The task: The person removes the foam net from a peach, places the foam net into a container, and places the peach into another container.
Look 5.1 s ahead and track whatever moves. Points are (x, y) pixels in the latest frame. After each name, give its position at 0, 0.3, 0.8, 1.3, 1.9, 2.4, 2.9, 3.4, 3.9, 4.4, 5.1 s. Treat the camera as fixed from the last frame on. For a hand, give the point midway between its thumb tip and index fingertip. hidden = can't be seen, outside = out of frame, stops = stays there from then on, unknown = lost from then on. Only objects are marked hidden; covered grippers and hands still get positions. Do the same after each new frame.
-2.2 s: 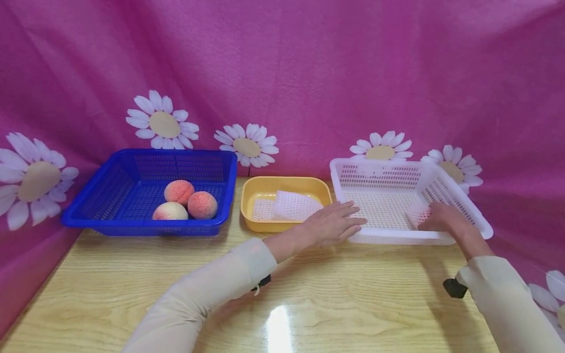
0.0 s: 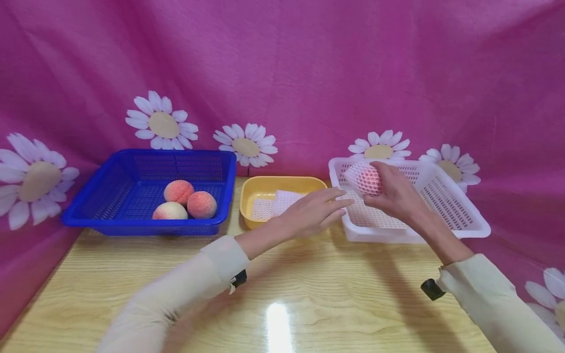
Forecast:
pink and yellow peach: (368, 179) (362, 179) (349, 183) (330, 195) (315, 215) (304, 232) (296, 244) (295, 247) (293, 247) (294, 248) (299, 247)
white foam net sleeve: (363, 178) (357, 178) (344, 182) (326, 193) (311, 214) (300, 232) (293, 243) (290, 246) (289, 246) (291, 248) (297, 248)
left hand: (349, 206) (340, 201) (325, 200) (306, 205) (291, 214) (286, 227) (283, 237) (283, 241) (282, 241) (277, 240) (259, 242)
right hand: (367, 181) (361, 180) (350, 184) (332, 195) (315, 214) (306, 230) (300, 241) (297, 245) (295, 245) (296, 245) (314, 245)

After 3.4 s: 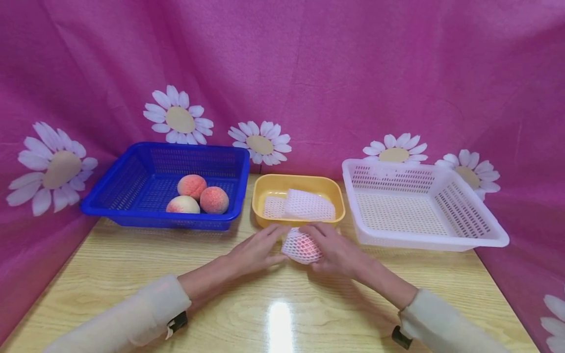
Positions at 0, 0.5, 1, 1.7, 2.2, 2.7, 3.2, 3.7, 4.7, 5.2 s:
left hand: (294, 241) (293, 240) (288, 239) (270, 240) (253, 244) (241, 247) (252, 244) (269, 241) (289, 244) (288, 236)
right hand: (308, 245) (306, 245) (307, 245) (325, 245) (340, 250) (350, 256) (341, 253) (327, 250) (306, 246) (309, 242)

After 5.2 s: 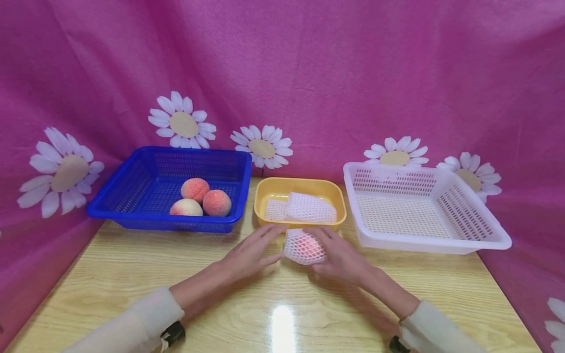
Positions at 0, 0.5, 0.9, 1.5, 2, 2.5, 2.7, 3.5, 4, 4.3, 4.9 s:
pink and yellow peach: (307, 247) (309, 240) (310, 234) (308, 232) (304, 229) (295, 224) (290, 225) (269, 218) (261, 215) (256, 213) (252, 212)
white foam net sleeve: (305, 247) (305, 239) (308, 233) (307, 232) (304, 230) (299, 226) (299, 226) (292, 210) (293, 188) (289, 184) (283, 190)
left hand: (290, 238) (288, 228) (289, 225) (295, 227) (296, 228) (291, 225) (289, 224) (274, 218) (264, 216) (261, 214) (256, 212)
right hand: (311, 244) (312, 237) (313, 231) (311, 229) (306, 226) (304, 222) (307, 221) (310, 204) (309, 187) (305, 182) (299, 189)

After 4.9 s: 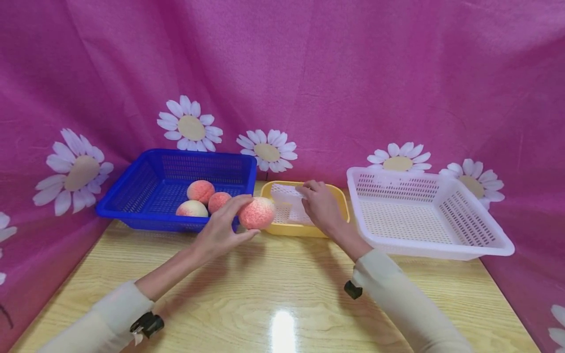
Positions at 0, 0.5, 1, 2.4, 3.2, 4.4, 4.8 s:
pink and yellow peach: (257, 214) (252, 212) (245, 208) (215, 187) (202, 181) (177, 180) (173, 188)
white foam net sleeve: (287, 193) (282, 206) (280, 207) (280, 206) (290, 204) stops
left hand: (261, 214) (258, 212) (250, 209) (221, 189) (209, 183) (185, 178) (181, 184)
right hand: (303, 193) (292, 209) (289, 210) (267, 203) (246, 212) (239, 216) (238, 216)

